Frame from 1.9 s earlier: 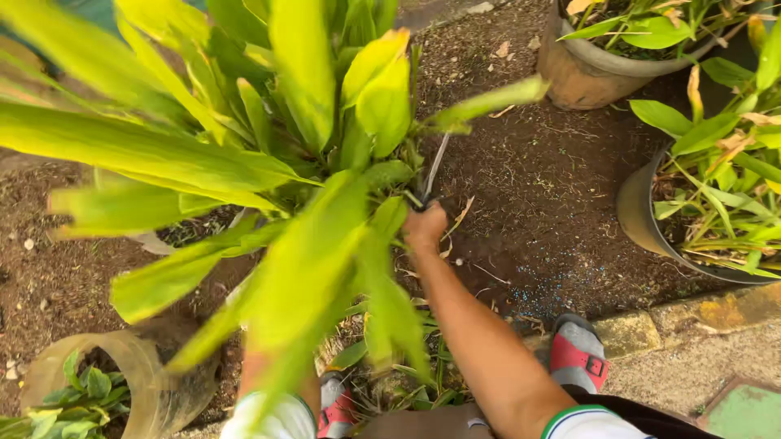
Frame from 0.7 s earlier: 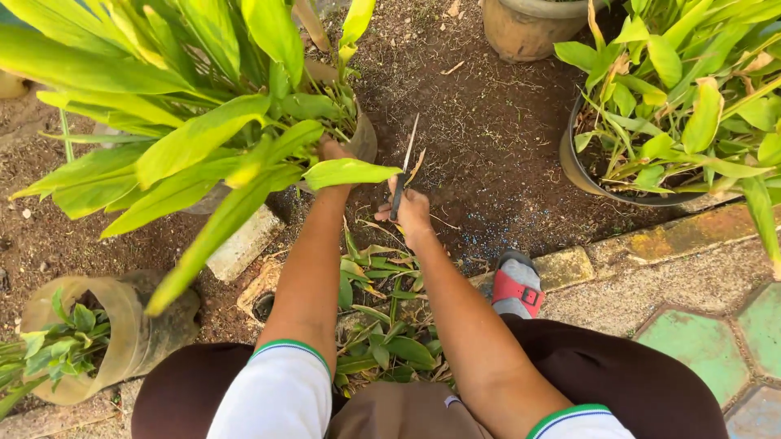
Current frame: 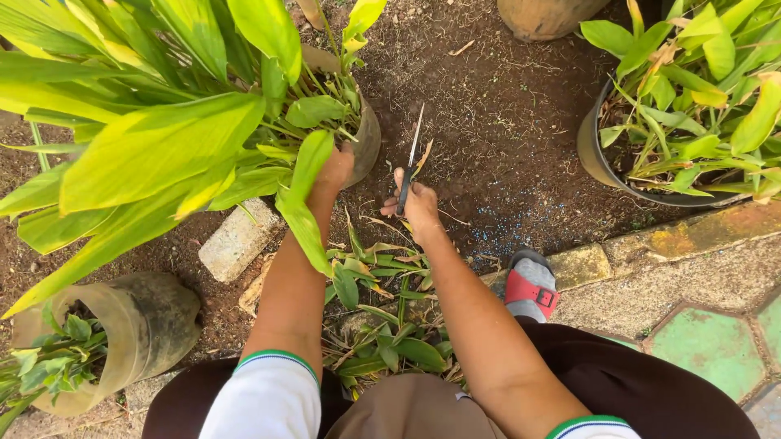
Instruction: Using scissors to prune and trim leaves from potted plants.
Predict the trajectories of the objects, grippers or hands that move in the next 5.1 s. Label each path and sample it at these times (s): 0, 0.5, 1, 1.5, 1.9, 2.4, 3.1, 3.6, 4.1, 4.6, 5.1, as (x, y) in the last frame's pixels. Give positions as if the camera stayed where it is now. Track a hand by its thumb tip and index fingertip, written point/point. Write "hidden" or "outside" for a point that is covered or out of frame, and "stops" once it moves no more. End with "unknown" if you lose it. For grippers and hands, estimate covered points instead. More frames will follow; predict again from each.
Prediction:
left hand: (345, 138)/(325, 129) (353, 145)/(354, 151) (339, 135)/(349, 139) (325, 151)/(334, 156) (385, 194)/(387, 188) (339, 139)/(339, 124) (350, 122)/(345, 123) (343, 123)/(337, 115) (336, 120)/(338, 115) (319, 108)/(314, 99) (296, 87)/(302, 87)
right hand: (398, 170)/(397, 194) (397, 169)/(396, 192) (404, 166)/(397, 190) (420, 174)/(400, 200) (427, 164)/(405, 190) (408, 178)/(399, 202) (409, 178)/(403, 203) (411, 175)/(405, 203) (414, 176)/(406, 203) (420, 183)/(405, 211) (417, 182)/(403, 210)

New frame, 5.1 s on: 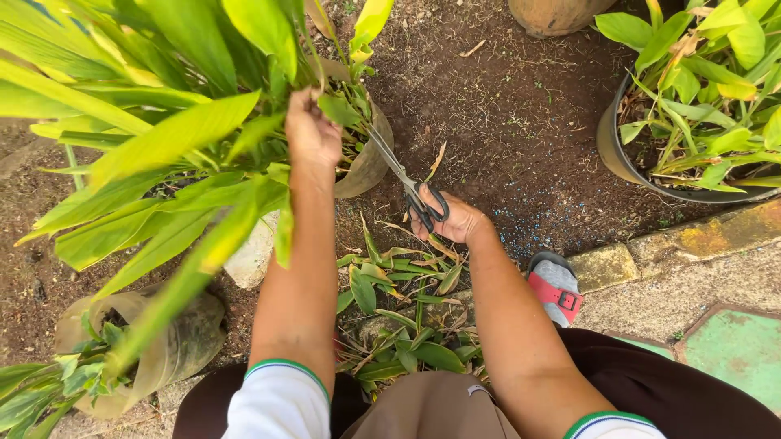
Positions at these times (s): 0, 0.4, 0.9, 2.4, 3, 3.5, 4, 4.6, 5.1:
black-handled scissors: (408, 183) (406, 179) (405, 188) (407, 189) (394, 208) (380, 213) (377, 213) (387, 209) (392, 214)
left hand: (305, 98)/(311, 97) (412, 240)/(410, 247) (353, 141)/(358, 142) (391, 209)/(387, 209) (332, 180)/(311, 167) (319, 173)/(322, 175) (325, 170)/(326, 172) (326, 168)/(324, 171) (346, 162)/(346, 167)
right hand: (426, 184)/(415, 213) (424, 179)/(411, 204) (419, 186)/(414, 215) (416, 191)/(418, 218) (405, 207)/(414, 236) (389, 214)/(401, 244) (388, 206)/(391, 242) (396, 210)/(404, 236) (407, 208)/(405, 240)

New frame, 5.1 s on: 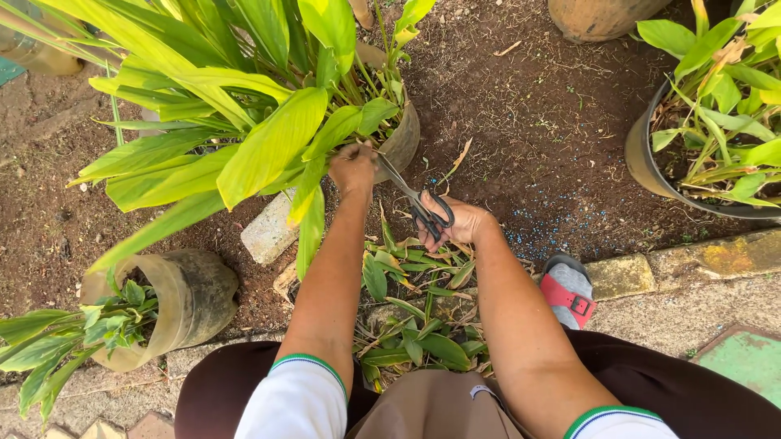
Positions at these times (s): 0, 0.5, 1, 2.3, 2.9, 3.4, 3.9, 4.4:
black-handled scissors: (412, 196) (416, 196) (411, 193) (419, 184) (467, 172) (515, 109) (426, 157) (482, 114)
left hand: (373, 142)/(372, 149) (366, 167)/(359, 171) (375, 167)/(369, 167) (376, 185)/(378, 188) (391, 257)/(383, 248) (302, 243)/(282, 232) (254, 181)/(264, 185) (329, 152)/(327, 142)
right hand: (429, 191)/(422, 225) (430, 192)/(430, 225) (423, 193)/(425, 223) (417, 204)/(442, 207) (457, 191)/(503, 194) (516, 170)/(572, 161) (435, 206)/(462, 184) (482, 157)/(518, 140)

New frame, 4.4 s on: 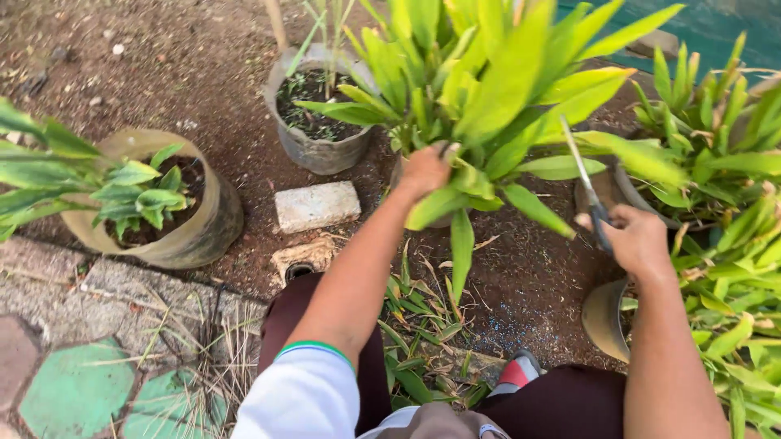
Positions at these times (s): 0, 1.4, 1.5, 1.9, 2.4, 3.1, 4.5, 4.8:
black-handled scissors: (592, 198) (443, 73) (419, 92) (445, 103) (442, 93) (508, 94) (525, 99) (490, 75)
left hand: (453, 148)/(445, 140) (429, 81)/(420, 72) (420, 81)/(415, 79) (388, 67)/(386, 79) (395, 73)/(393, 80) (445, 72)/(453, 87) (402, 72)/(399, 73) (415, 70)/(418, 78)
right hand: (577, 223)/(598, 227) (456, 107)/(496, 70) (444, 124)/(476, 92) (452, 149)/(488, 112) (449, 134)/(485, 100) (508, 124)/(553, 97) (525, 140)/(576, 110) (503, 125)/(551, 92)

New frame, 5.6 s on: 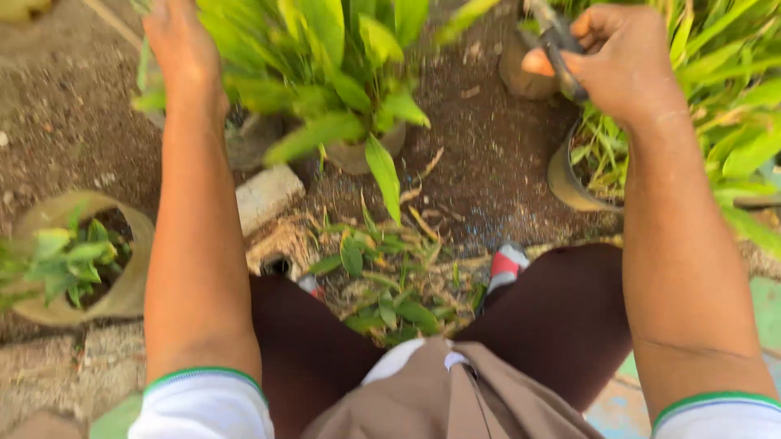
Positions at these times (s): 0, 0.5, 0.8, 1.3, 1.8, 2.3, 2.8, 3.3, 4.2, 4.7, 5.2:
black-handled scissors: (552, 39) (570, 89) (549, 137) (668, 107) (722, 186) outside (709, 200) (698, 212) (665, 204) (637, 185) (635, 175)
black pot with leafy plant: (604, 165) (604, 165) (604, 165) (604, 165) (604, 165) (604, 165) (604, 165) (714, 122) (569, 181) (580, 168) (580, 168)
left hand: outside (137, 45)/(157, 50) unknown
right hand: (536, 65)/(569, 55) (571, 115)/(606, 107) (550, 163)/(593, 148) (643, 143)/(681, 142) (713, 208)/(732, 217) (776, 165)/outside (726, 234)/(749, 227) (697, 233)/(729, 238) (674, 232)/(686, 228) (634, 215)/(681, 210) (637, 201)/(673, 199)

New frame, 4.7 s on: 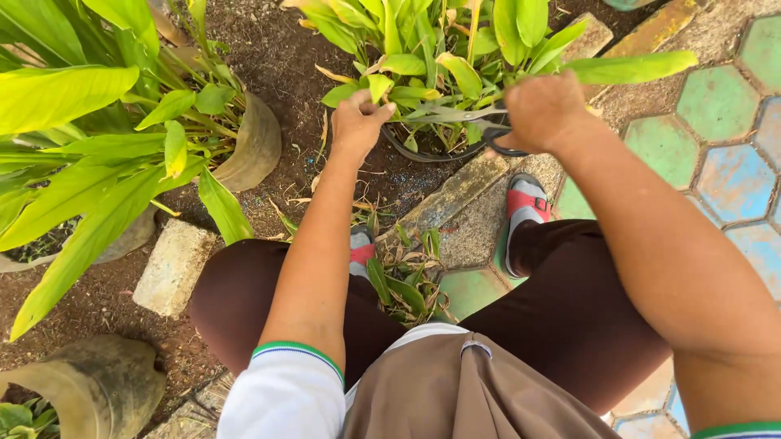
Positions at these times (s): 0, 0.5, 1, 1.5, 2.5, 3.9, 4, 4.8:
black-handled scissors: (473, 118) (465, 110) (479, 131) (455, 129) (527, 141) (499, 143) (497, 143) (507, 141)
thin green leaf stem: hidden hidden hidden hidden hidden (442, 130) (441, 130) (439, 151)
left hand: (395, 114)/(378, 97) (384, 90)/(383, 89) (406, 136)/(398, 126) (413, 120)/(411, 119) (459, 133)/(457, 121) (440, 135)/(438, 142) (440, 136)/(438, 142) (430, 149)/(431, 154)
right hand: (489, 152)/(529, 109) (484, 134)/(514, 104) (499, 169)/(532, 132) (491, 138)/(500, 129) (550, 170)/(578, 147) (524, 175)/(551, 150) (522, 175)/(545, 150) (538, 169)/(562, 139)

